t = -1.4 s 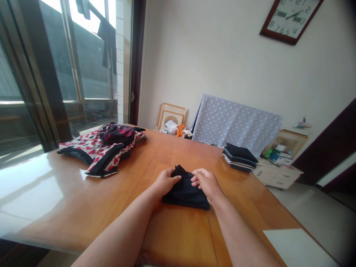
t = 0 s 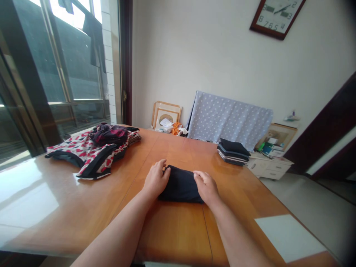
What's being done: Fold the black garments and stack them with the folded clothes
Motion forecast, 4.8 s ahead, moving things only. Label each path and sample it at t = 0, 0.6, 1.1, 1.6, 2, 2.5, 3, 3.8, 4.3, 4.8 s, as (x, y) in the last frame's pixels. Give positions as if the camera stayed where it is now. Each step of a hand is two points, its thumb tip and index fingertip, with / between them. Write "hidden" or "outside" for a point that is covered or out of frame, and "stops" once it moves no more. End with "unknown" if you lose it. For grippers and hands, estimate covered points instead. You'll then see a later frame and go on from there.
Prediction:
left hand: (170, 169)/(168, 162) (165, 167)/(163, 176) (167, 170)/(162, 179) (171, 200)/(165, 204) (169, 198)/(165, 203) (166, 186)/(163, 191) (172, 180)/(165, 190) (183, 182)/(182, 181) (184, 183)/(185, 177) (181, 184)/(180, 174)
right hand: (195, 176)/(192, 173) (202, 192)/(199, 190) (205, 191)/(198, 186) (206, 193)/(199, 186) (205, 195)/(198, 186) (204, 198)/(198, 187) (203, 199)/(199, 187) (197, 203)/(191, 192) (198, 203)/(191, 193) (202, 196)/(196, 189)

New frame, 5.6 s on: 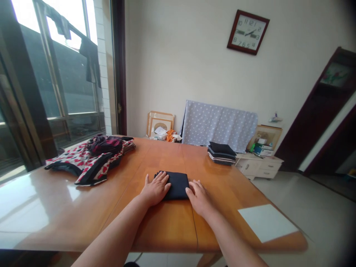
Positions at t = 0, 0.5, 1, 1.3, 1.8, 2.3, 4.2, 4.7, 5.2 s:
black folded garment: (175, 185) (175, 185) (175, 185) (175, 185) (173, 185) (173, 186) (172, 184) (173, 184) (199, 167)
left hand: (171, 184)/(170, 176) (170, 185)/(169, 176) (171, 185)/(169, 176) (162, 177)/(161, 172) (155, 176)/(152, 185) (164, 181)/(157, 187) unknown
right hand: (189, 189)/(189, 184) (174, 179)/(178, 173) (175, 181)/(179, 175) (190, 173)/(188, 175) (189, 184)/(191, 188) (186, 185)/(190, 190) (183, 187)/(187, 185) (185, 184)/(189, 185) (210, 169)/(213, 171)

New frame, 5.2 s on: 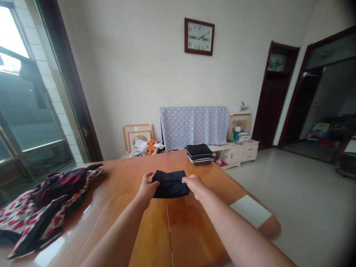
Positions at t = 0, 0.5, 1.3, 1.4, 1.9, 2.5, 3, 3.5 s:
black folded garment: (170, 184) (198, 147) (201, 144) stops
left hand: (161, 183)/(154, 174) (190, 149)/(189, 143) (196, 144)/(193, 140) (196, 144)/(193, 141) (195, 143)/(192, 144) (191, 145)/(192, 144) (198, 147)/(198, 146) (191, 146)/(191, 144)
right hand: (183, 181)/(186, 182) (207, 146)/(209, 147) unknown

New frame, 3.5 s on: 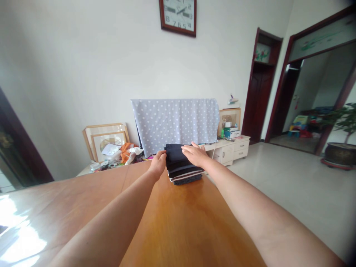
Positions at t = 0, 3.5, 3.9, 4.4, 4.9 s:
left hand: (166, 155)/(168, 152) (159, 155)/(161, 155) (118, 210)/(125, 207) unknown
right hand: (184, 151)/(181, 149) (200, 146)/(197, 146) (197, 204)/(199, 215) outside outside

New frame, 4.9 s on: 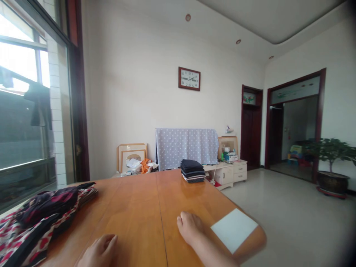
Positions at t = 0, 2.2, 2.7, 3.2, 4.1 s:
white top with red heart print: (31, 228) outside outside outside outside
purple and black patterned garment: (49, 205) (49, 205) (105, 228) (119, 220) (124, 229)

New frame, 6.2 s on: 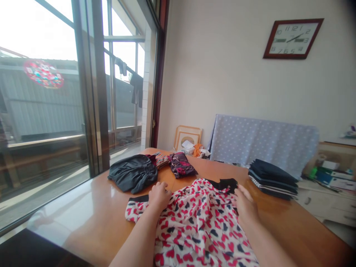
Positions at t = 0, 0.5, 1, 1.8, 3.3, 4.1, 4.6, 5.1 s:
white top with red heart print: (195, 226) (193, 218) (186, 204) stops
dark gray garment: (133, 173) (134, 172) (137, 170) (142, 167) (123, 176) stops
maroon garment: hidden hidden hidden hidden (169, 146) (184, 189) (181, 187) (181, 187)
multicolored striped garment: (162, 159) (162, 159) (162, 159) (162, 159) (162, 159) (162, 159) (171, 161) (184, 165)
left hand: (168, 191)/(167, 187) (158, 178)/(155, 175) unknown
right hand: (235, 189)/(236, 186) (214, 200)/(211, 199) (213, 199)/(210, 202) (213, 199)/(210, 201) (212, 197)/(209, 202) (211, 198)/(209, 203) (210, 198)/(208, 203) (219, 195)/(217, 194)

